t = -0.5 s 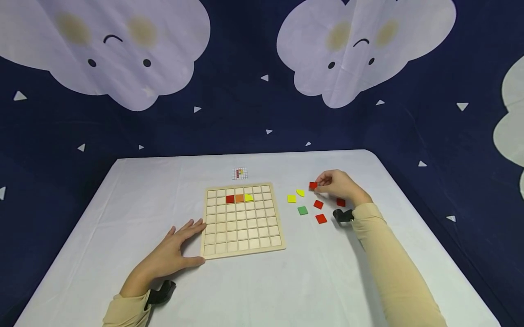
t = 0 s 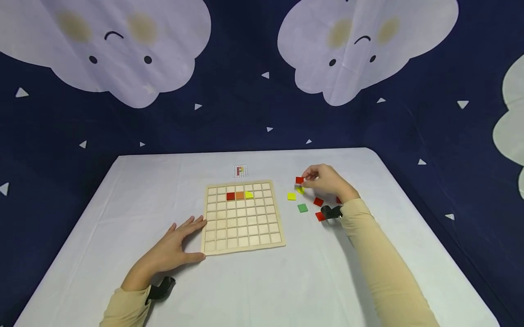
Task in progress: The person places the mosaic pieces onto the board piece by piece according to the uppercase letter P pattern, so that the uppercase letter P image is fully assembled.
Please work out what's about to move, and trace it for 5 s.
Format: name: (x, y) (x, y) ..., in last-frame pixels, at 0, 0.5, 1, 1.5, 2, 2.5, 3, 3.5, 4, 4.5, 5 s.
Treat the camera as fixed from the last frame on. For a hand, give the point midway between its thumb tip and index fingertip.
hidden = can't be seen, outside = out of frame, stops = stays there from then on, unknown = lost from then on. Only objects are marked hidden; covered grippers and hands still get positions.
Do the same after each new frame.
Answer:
red square mosaic tile: (300, 181) (281, 182) (260, 187) (245, 196) (235, 204) stops
right hand: (303, 183) (285, 184) (264, 189) (250, 197) (239, 205) (236, 206) (235, 206) (235, 206) (236, 204) (253, 191) (279, 185)

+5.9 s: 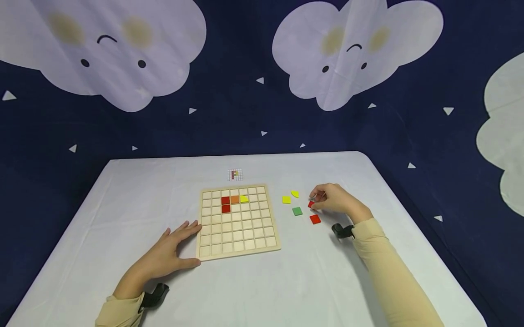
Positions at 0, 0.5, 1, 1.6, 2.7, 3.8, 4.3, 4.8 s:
red square mosaic tile: (312, 204) (312, 205) (312, 204) (311, 203) (275, 194) (236, 207) (229, 215) (226, 217)
right hand: (312, 205) (316, 209) (316, 208) (315, 205) (279, 197) (240, 209) (233, 217) (230, 218)

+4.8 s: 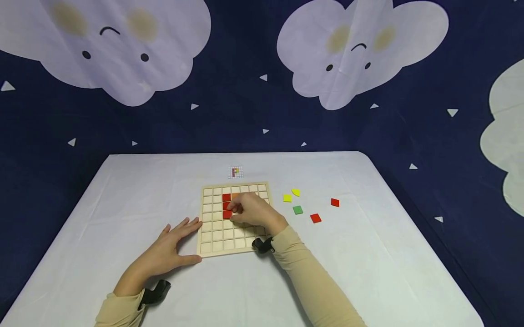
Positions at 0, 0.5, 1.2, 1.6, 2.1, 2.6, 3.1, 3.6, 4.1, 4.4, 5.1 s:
right hand: (231, 216) (230, 216) (229, 216) (230, 216) (235, 212) (255, 204) (286, 203) (311, 213) (316, 218) stops

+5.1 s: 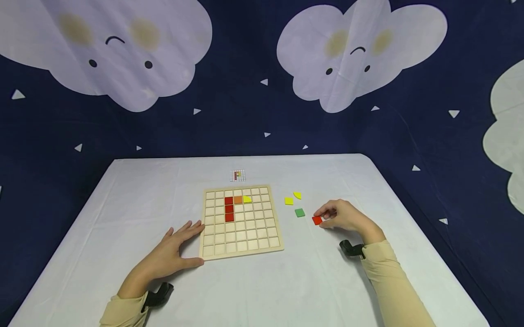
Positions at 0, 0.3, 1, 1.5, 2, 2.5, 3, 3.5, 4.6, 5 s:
red square mosaic tile: (317, 220) (317, 220) (308, 215) (288, 211) (270, 212) (252, 216) (245, 220) (235, 223) (230, 226) (230, 226)
right hand: (319, 222) (319, 222) (309, 217) (290, 214) (271, 215) (254, 219) (246, 223) (238, 225) (231, 228) (231, 228)

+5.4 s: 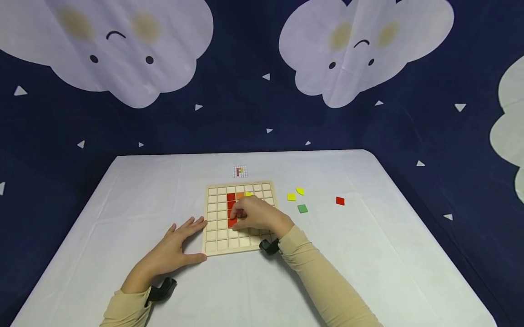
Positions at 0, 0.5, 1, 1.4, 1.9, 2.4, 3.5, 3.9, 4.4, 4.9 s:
red square mosaic tile: (340, 201) (340, 201) (340, 201) (340, 201) (341, 200) (341, 200) (340, 199) (332, 199) (313, 199) (298, 200)
right hand: (234, 225) (277, 200) (327, 193) (338, 199) (341, 202) (345, 204) (344, 203) (336, 202) (318, 201) (302, 202)

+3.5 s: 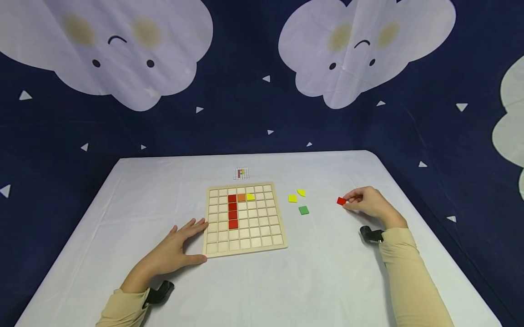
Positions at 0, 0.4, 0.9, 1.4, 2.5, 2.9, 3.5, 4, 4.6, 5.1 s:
red square mosaic tile: (341, 201) (333, 200) (314, 200) (298, 201) (252, 219) (239, 229) (234, 233) stops
right hand: (346, 204) (337, 203) (319, 203) (302, 204) (256, 221) (243, 232) stops

